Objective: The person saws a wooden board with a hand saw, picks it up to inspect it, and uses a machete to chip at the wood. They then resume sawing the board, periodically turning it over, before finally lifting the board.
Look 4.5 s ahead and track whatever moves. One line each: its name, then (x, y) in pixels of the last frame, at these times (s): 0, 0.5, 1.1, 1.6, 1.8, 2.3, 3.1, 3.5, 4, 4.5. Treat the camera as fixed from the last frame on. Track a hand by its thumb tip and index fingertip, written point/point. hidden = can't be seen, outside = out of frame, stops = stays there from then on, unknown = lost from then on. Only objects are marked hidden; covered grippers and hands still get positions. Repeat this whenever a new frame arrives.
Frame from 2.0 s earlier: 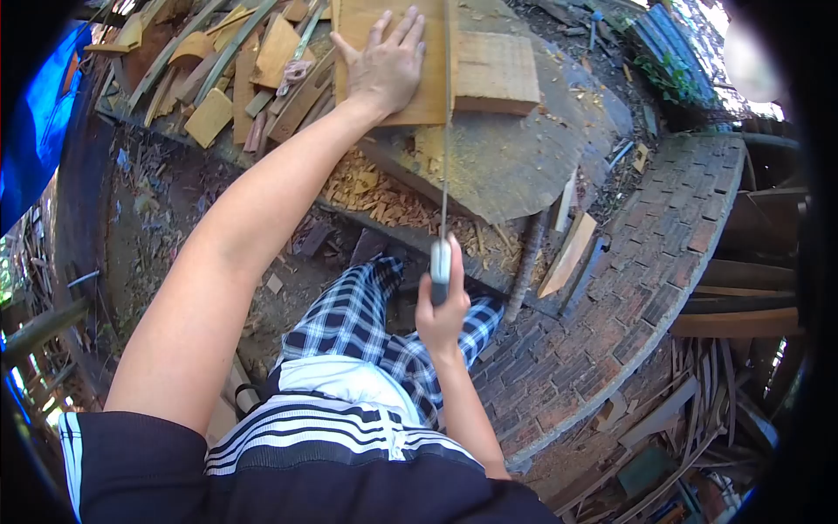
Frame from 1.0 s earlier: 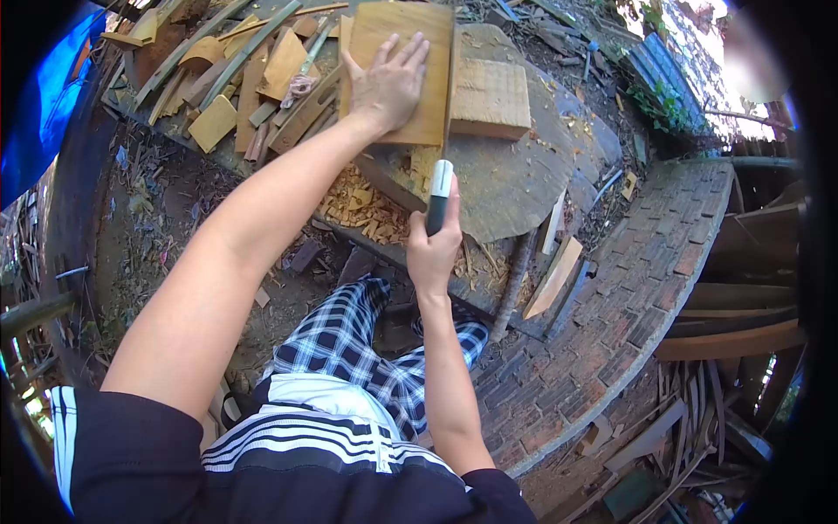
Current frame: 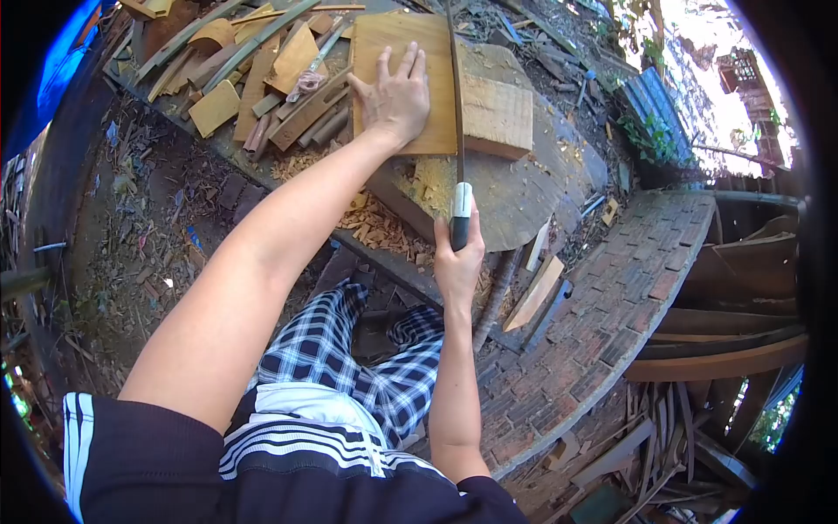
flat yellow-brown wooden board: (407, 83) (409, 82) (412, 82) (419, 77) (424, 73) (432, 68) (472, 288) (432, 240) (441, 232) (504, 227)
hand saw with black and white handle: (460, 131) (469, 122) (578, 159) (536, 167) (549, 165) (552, 186) stops
left hand: (423, 76)/(418, 51) (424, 82)/(422, 55) (425, 85)/(424, 59) (430, 153)/(434, 97) (402, 123)/(439, 97) (277, 23)/outside (376, 258)/(416, 138) (340, 241)/(384, 136) (342, 256)/(402, 165) (393, 274)/(503, 242)
right hand: (442, 222)/(469, 188) (443, 223)/(476, 190) (528, 221)/(573, 200) (478, 259)/(513, 228) (499, 259)/(537, 232) (538, 299)/(587, 276) (590, 312)/(588, 293) (549, 268)/(569, 231) (522, 246)/(541, 214) (532, 232)/(562, 200)

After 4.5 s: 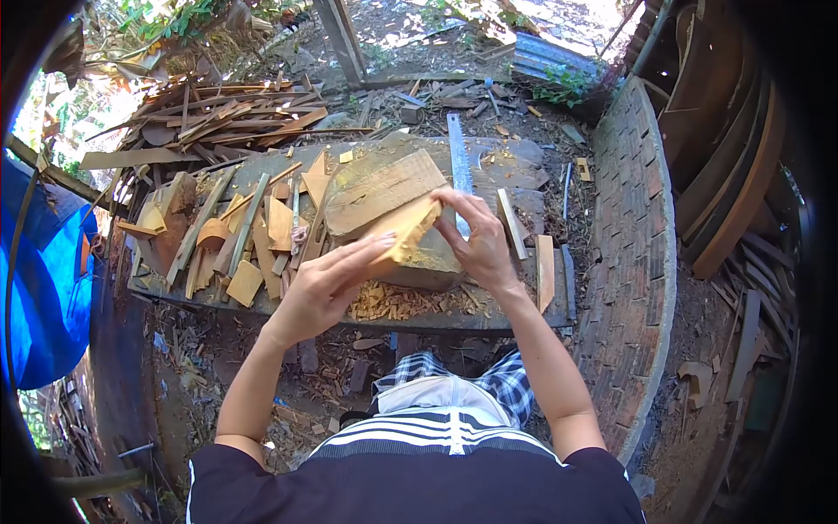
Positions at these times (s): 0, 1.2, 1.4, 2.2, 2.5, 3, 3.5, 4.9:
flat yellow-brown wooden board: (403, 232) (392, 166) (391, 163) (402, 160) stops
long-handled hooked machete: hidden (514, 229) (535, 235) (474, 164) (475, 175) (484, 166) (477, 196) (496, 146)
left hand: (365, 281)/(385, 234) (412, 192)/(432, 169) (425, 209)/(432, 180) (429, 170)/(416, 153) (422, 169)/(414, 151) (422, 168)/(414, 148) (420, 167)/(411, 147) (415, 165)/(404, 147)
right hand: (433, 225)/(437, 198) (528, 298)/(531, 290) (541, 325)/(555, 316) (476, 211)/(487, 176) (484, 206)/(489, 174) (490, 196)/(497, 163) (488, 218)/(491, 189) (503, 175)/(508, 150)

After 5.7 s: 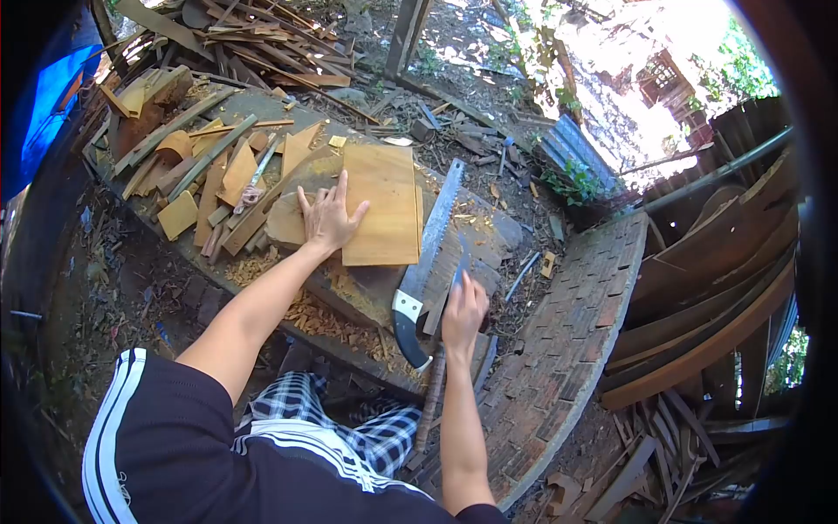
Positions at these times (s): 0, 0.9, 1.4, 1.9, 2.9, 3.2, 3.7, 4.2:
flat yellow-brown wooden board: (381, 204) (305, 190) (341, 214) (342, 208) (336, 193) stops
hand saw with black and white handle: (422, 262) (422, 262) (422, 262) (424, 259) (424, 252) (442, 248) (385, 235) (373, 239)
long-handled hooked machete: (453, 308) (445, 331) stops
left hand: (366, 206)/(340, 169) (291, 180)/(334, 175) (327, 187)/(312, 171) (352, 275)/(374, 233) (347, 238)/(374, 222) (351, 261)/(362, 218) (359, 210)/(361, 185) (358, 206)/(356, 179)
right hand: (455, 288)/(465, 274) (292, 273)/(296, 249) (385, 257)/(415, 241) (379, 298)/(404, 277) (393, 336)/(425, 305) (418, 323)/(446, 309) (364, 316)/(382, 299) (357, 316)/(375, 296)

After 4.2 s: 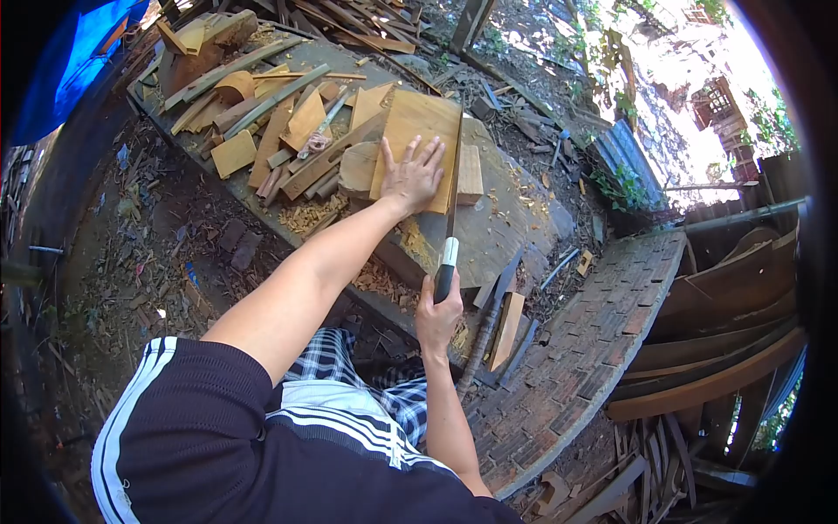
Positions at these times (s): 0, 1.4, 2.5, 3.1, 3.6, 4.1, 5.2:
hand saw with black and white handle: (453, 203) (456, 161) (454, 197) (459, 169) (463, 161) (488, 156) (454, 201)
left hand: (440, 169)/(441, 142) (436, 156)/(438, 132) (438, 155)/(437, 131) (437, 156)/(437, 133) (436, 155)/(430, 130) (435, 158)/(422, 127) (442, 159)/(446, 135)
right hand: (430, 276)/(449, 259) (439, 229)/(450, 219) (434, 268)/(457, 243) (431, 242)/(454, 220) (433, 235)/(459, 212) (449, 226)/(475, 211) (419, 275)/(452, 252)

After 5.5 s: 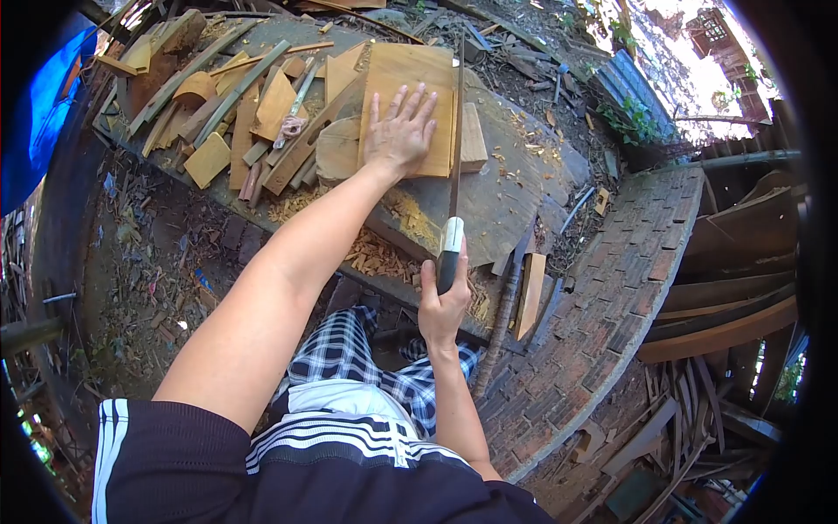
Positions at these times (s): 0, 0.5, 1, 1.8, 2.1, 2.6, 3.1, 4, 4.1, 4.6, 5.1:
hand saw with black and white handle: (456, 177) (455, 178) (460, 138) (442, 247) (455, 152) (456, 136) (449, 233) (456, 188) (457, 148) (458, 137) (459, 133)
right hand: (427, 264)/(461, 231) (426, 265)/(461, 232) (440, 223)/(470, 189) (427, 333)/(454, 299) (423, 235)/(461, 201) (442, 214)/(470, 176) (438, 306)/(465, 274) (443, 268)/(472, 233) (447, 234)/(474, 195) (444, 221)/(468, 183) (447, 223)/(472, 185)

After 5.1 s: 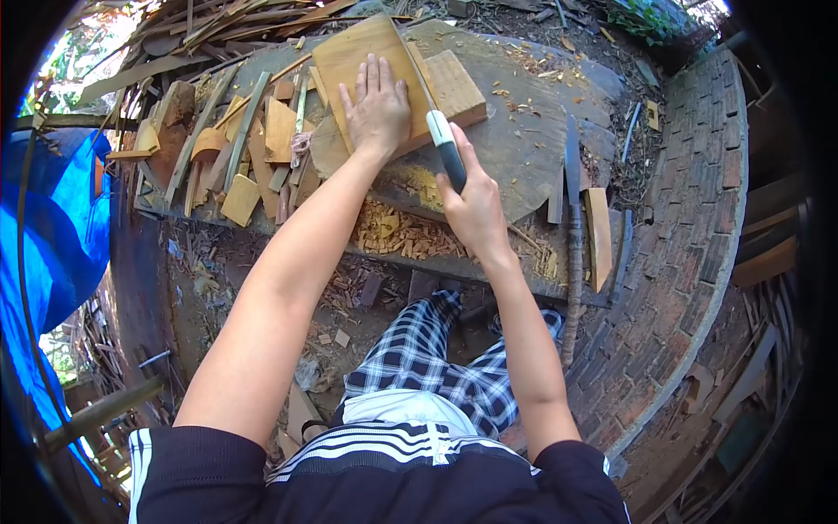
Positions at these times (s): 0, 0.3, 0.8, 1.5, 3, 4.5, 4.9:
hand saw with black and white handle: (423, 83) (456, 159) (435, 103) (461, 195) (436, 111) (435, 102) (431, 93)
right hand: (453, 183)/(465, 131) (477, 259)/(491, 203) (459, 202)/(472, 148) (481, 303)/(498, 249) (458, 206)/(473, 152) (451, 189)/(468, 139) (447, 185)/(459, 139)

